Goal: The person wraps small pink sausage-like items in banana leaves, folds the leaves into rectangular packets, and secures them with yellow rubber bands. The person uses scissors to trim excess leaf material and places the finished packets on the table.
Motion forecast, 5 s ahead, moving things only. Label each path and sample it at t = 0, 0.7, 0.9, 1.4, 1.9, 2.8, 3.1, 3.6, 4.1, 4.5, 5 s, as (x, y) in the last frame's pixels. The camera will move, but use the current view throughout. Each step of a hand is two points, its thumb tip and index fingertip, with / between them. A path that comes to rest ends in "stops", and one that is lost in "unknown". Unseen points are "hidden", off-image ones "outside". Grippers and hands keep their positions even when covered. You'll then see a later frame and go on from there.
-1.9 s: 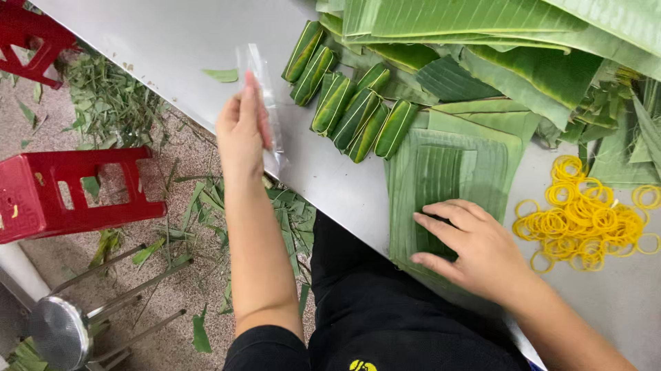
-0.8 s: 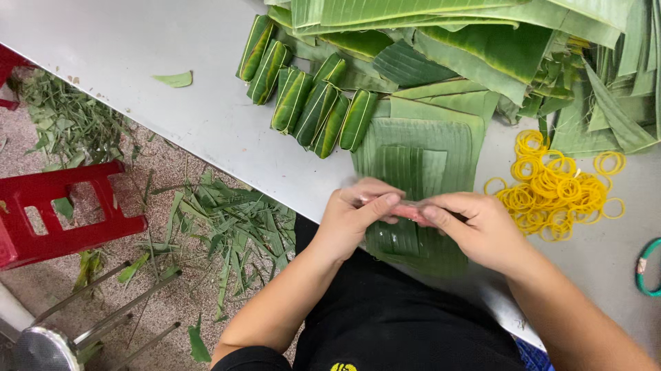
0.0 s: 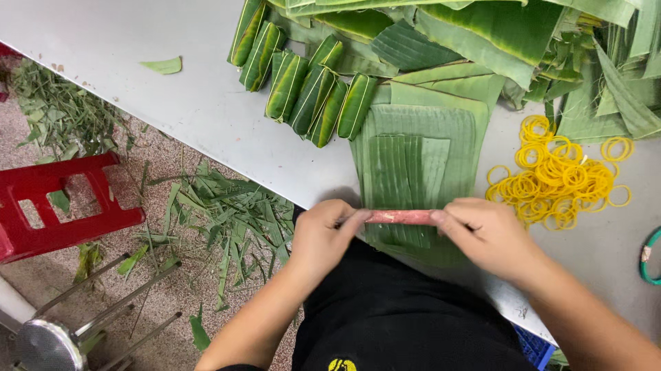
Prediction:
small dark banana leaf strip: (398, 185) (404, 174) (404, 172) (404, 146) (413, 209) hidden hidden hidden hidden hidden hidden
banana leaf wrapper sheet: (432, 179) (432, 179) (432, 179) (432, 179) (420, 181) (434, 194) (429, 192) (430, 170) (422, 139) (411, 205) (406, 198)
left hand: (366, 215)/(356, 220) (400, 215)/(401, 198) (397, 216)/(393, 196) (398, 168)/(397, 150) (396, 264)/(409, 242) (414, 209)/(414, 197) (418, 202)/(417, 184) (418, 185)/(419, 171) (408, 163)/(409, 120) (419, 228)/(419, 184) (418, 216)/(415, 155)
right hand: (434, 219)/(449, 229) (425, 221)/(418, 199) (422, 215)/(420, 191) (415, 176)/(409, 156) (431, 225)/(419, 200) (442, 209)/(445, 190) (433, 224)/(431, 195) (431, 197)/(428, 171) (426, 160)/(428, 125) (443, 202)/(427, 156) (412, 242)/(404, 201)

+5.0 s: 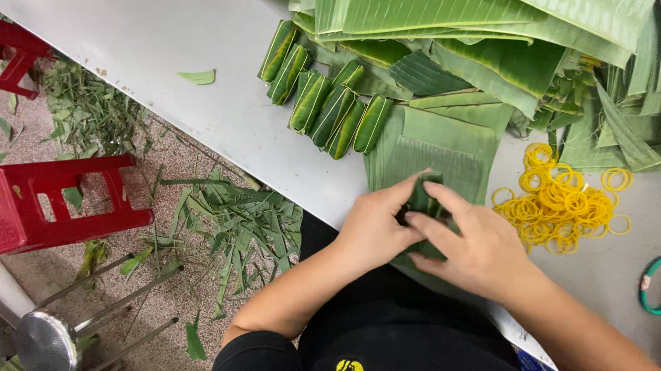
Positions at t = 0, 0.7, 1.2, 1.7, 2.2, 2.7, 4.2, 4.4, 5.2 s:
banana leaf wrapper sheet: (423, 204) (428, 237) (441, 252) (460, 256) (453, 223) (446, 210) (401, 202) (391, 236) (364, 187)
yellow rubber band: hidden hidden hidden hidden hidden (457, 217) (402, 195) (415, 246) (375, 227)
left hand: (427, 227)/(428, 170) (432, 246)/(431, 202) (434, 257)/(448, 220) (439, 285)/(469, 212) (439, 266)/(448, 183) (429, 261)/(457, 175) (416, 239)/(396, 156) (393, 281)/(404, 190) (376, 236)/(355, 146)
right hand: (420, 252)/(415, 211) (428, 254)/(426, 214) (426, 267)/(431, 229) (470, 221)/(454, 214) (510, 200)/(512, 186) (467, 219)/(470, 215) (422, 240)/(411, 201) (427, 208)/(409, 208) (387, 237)/(391, 224)

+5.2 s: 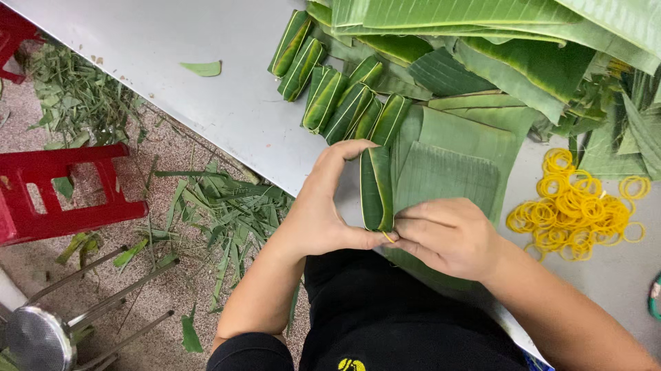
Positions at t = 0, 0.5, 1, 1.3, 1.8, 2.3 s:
banana leaf wrapper sheet: (377, 189) (388, 191) (386, 242) (298, 96) (303, 82) (303, 82)
yellow rubber band: (384, 229) (394, 194) (394, 236) hidden hidden hidden
left hand: (386, 239)/(367, 146) (398, 229)/(372, 150) (365, 270)/(388, 184) (294, 127)/(299, 58) unknown
right hand: (395, 239)/(401, 226) (413, 223)/(387, 209) (414, 197)/(401, 198) (410, 167)/(390, 161) (435, 190)/(423, 182) (422, 188)/(428, 149)

